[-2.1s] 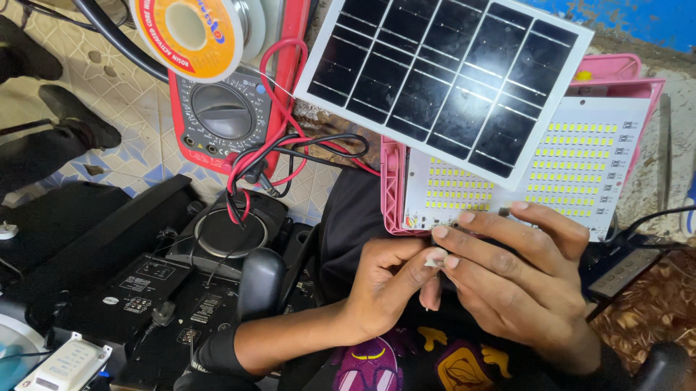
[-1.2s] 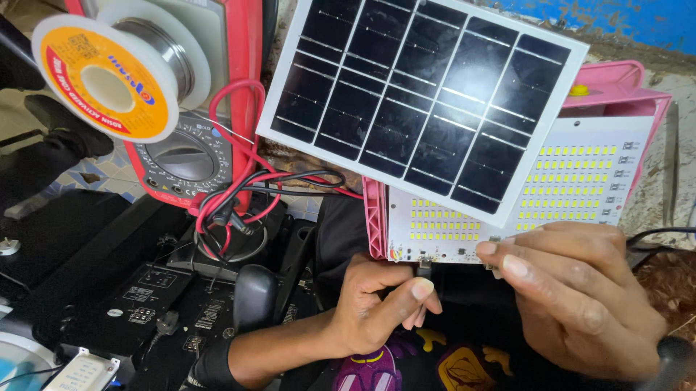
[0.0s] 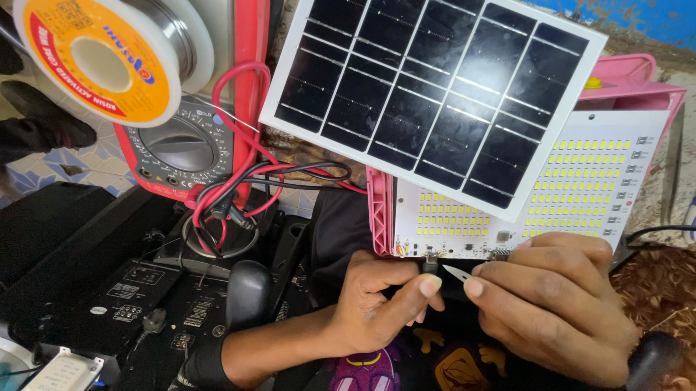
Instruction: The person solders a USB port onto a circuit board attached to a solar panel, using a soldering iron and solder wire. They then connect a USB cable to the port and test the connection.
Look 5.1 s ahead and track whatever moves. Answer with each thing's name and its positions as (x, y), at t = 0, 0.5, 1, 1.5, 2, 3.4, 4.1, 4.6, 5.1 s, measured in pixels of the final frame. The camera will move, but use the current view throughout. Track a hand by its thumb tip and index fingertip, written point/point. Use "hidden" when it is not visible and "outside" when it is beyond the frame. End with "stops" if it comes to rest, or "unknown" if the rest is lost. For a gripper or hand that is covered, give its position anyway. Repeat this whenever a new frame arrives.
small metal scalpel blade: (459, 274) (460, 266) (462, 262) (468, 269) (462, 268) (441, 256) stops
right hand: (479, 302)/(475, 288) (478, 288)/(471, 279) (473, 281)/(474, 277) (485, 275)/(486, 278) (486, 276)/(474, 272) (464, 264)/(451, 263) (466, 262)/(449, 261) stops

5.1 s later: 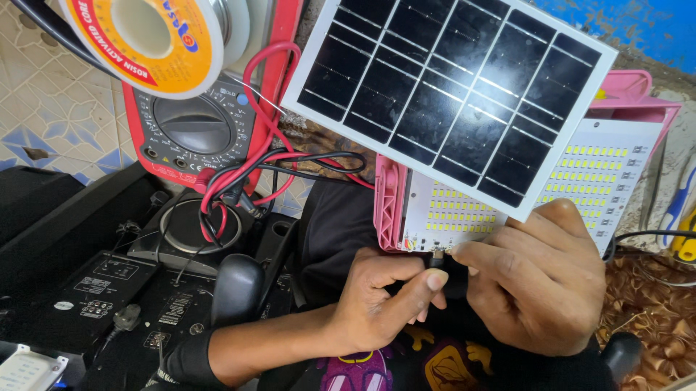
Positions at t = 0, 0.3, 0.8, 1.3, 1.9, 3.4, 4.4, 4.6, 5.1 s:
small metal scalpel blade: (449, 251) (449, 250) (449, 250) (448, 249) (448, 251) (473, 266) (455, 255) stops
right hand: (478, 255)/(460, 255) (480, 253)/(459, 256) (480, 254)/(460, 255) (474, 253)/(459, 255) (478, 254)/(459, 256) (495, 273)/(491, 262) (482, 270)/(476, 256) stops

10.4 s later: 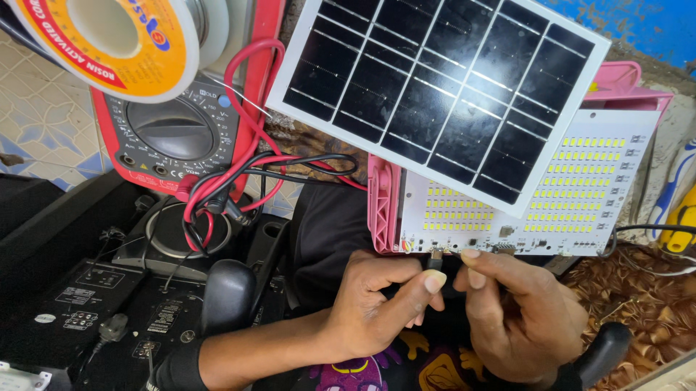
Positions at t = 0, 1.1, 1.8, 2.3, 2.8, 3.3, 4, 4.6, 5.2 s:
small metal scalpel blade: (456, 254) (455, 254) (456, 253) (457, 253) (456, 253) (464, 259) (512, 299) (461, 268) (460, 267)
left hand: (438, 282)/(437, 318) (439, 282)/(438, 317) (439, 282)/(439, 316) (439, 282)/(439, 317) (439, 282)/(440, 317) (440, 280)/(440, 317) (447, 280)/(450, 315) stops
right hand: (482, 272)/(477, 258) (484, 272)/(476, 258) (483, 273)/(479, 258) (483, 273)/(478, 255) (484, 272)/(477, 257) (494, 280)/(486, 261) (525, 316)/(544, 307) (467, 286)/(478, 283) (471, 289)/(476, 282)

